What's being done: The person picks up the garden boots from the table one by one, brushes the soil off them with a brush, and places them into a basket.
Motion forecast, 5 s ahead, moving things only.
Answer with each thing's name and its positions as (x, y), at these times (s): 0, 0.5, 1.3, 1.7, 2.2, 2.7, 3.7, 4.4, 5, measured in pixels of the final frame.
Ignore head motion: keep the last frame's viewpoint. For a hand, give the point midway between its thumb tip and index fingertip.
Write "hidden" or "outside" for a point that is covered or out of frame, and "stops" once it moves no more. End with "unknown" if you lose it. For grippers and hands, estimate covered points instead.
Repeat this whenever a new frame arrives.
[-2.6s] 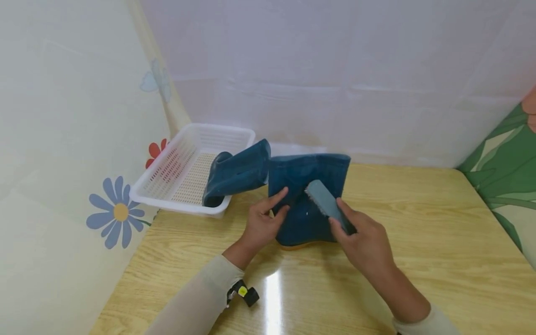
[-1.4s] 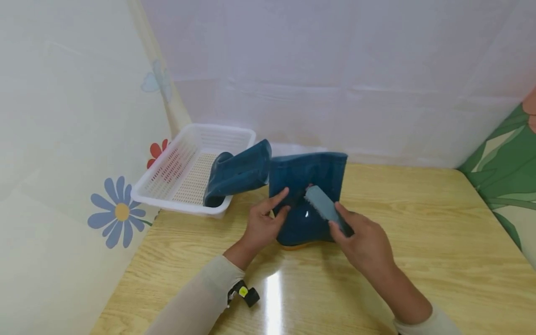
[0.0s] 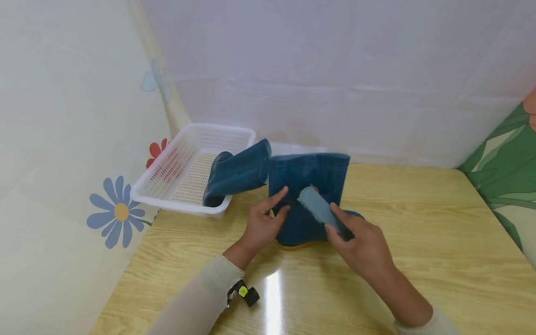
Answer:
light blue scrub brush: (323, 211) (326, 208) (326, 204) (336, 198) (326, 207) (323, 211) (337, 226) (342, 240) (346, 253)
right hand: (321, 216) (322, 212) (323, 210) (332, 205) (323, 212) (320, 216) (332, 231) (335, 243) (338, 255)

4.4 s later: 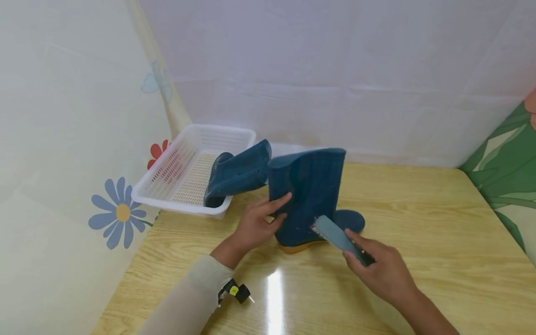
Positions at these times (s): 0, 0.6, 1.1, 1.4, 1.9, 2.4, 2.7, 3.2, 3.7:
dark teal rubber boot: (309, 200) (311, 198) (314, 197) (314, 192) (309, 185) (303, 174) (299, 168) (283, 156) (265, 144)
light blue scrub brush: (343, 240) (346, 253) (347, 255) (345, 260) (345, 258) stops
left hand: (280, 206) (285, 207) (286, 203) (285, 199) (279, 191) (273, 182) (268, 175) (250, 166) (227, 154)
right hand: (336, 243) (339, 255) (341, 257) (338, 263) (340, 260) stops

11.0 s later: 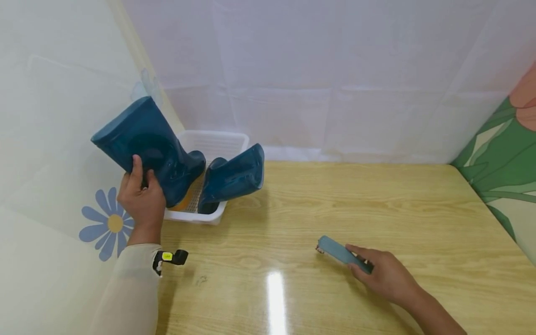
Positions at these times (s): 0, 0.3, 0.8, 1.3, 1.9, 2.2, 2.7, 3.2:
dark teal rubber boot: (154, 157) (159, 162) (156, 167) (154, 174) stops
light blue scrub brush: (344, 254) (344, 255) (344, 254) (343, 255) (349, 248) (359, 241) (367, 239) (365, 242)
left hand: (134, 161) (141, 166) (141, 171) (138, 181) (129, 194) (148, 196) (209, 217) (235, 228)
right hand: (339, 257) (338, 257) (338, 258) (336, 257) (343, 251) (354, 243) (364, 241) (362, 248)

